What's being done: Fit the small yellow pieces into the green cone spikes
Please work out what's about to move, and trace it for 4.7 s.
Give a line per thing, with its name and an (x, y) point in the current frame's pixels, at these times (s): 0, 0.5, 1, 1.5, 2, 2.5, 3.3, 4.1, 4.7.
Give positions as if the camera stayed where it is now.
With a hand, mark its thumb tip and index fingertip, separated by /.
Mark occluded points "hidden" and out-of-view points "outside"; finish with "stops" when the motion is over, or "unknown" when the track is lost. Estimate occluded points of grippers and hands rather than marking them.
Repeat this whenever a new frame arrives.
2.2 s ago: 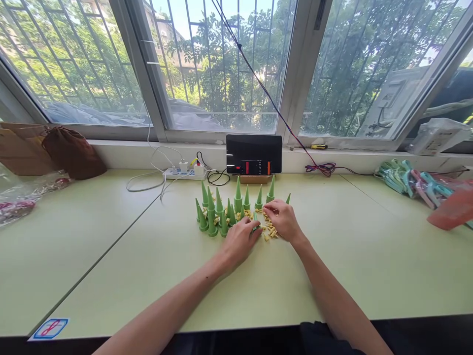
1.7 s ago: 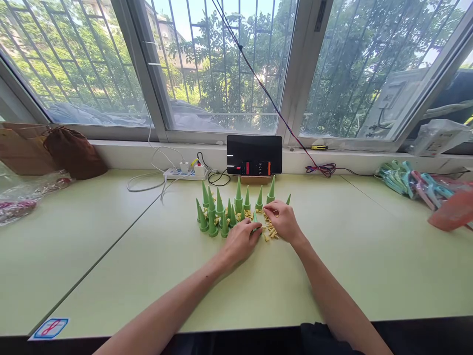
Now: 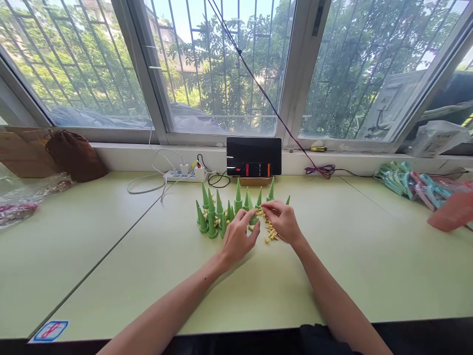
green cone spike: (252, 214) (249, 208) (250, 206) stops

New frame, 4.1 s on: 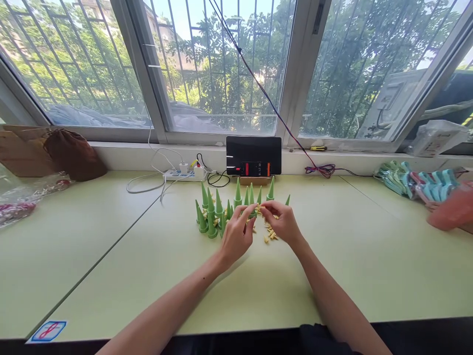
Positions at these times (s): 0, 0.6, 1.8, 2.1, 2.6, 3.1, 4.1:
right hand: (261, 208)/(259, 210) (260, 210)/(259, 208) (258, 211)/(261, 220) (258, 211)/(266, 223) (259, 210)/(259, 213) stops

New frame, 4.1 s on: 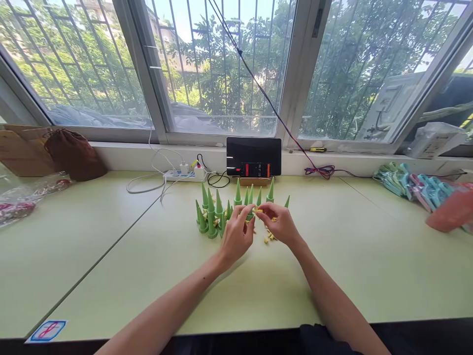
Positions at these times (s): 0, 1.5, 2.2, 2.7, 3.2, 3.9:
right hand: (257, 213)/(257, 213) (259, 210)/(264, 222) (257, 214)/(259, 217) (256, 215)/(259, 219) (257, 212)/(264, 224) (258, 211)/(263, 225)

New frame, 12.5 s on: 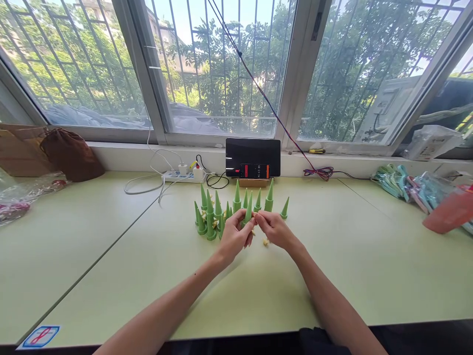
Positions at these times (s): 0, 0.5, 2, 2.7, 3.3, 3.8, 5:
left hand: (259, 218)/(254, 221) (258, 217)/(254, 221) (256, 215)/(255, 215) stops
right hand: (256, 215)/(261, 228) (256, 215)/(260, 227) (258, 209)/(264, 225) (252, 220)/(258, 227) (252, 222)/(261, 230) (253, 224)/(262, 231) (254, 219)/(261, 228)

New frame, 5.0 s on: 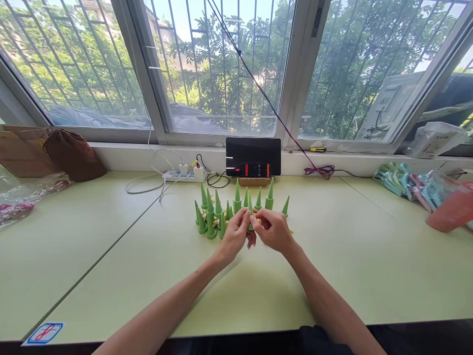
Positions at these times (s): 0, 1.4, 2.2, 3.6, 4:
green cone spike: (251, 215) (243, 231) (242, 227) (235, 227) (235, 227)
left hand: (254, 212)/(255, 219) (271, 262)/(264, 270) (264, 245)/(266, 253) (264, 241)/(260, 253) (264, 242)/(260, 254)
right hand: (254, 218)/(261, 227) (244, 224)/(245, 228) (257, 212)/(254, 216) (285, 204)/(286, 191) (286, 206)/(282, 201)

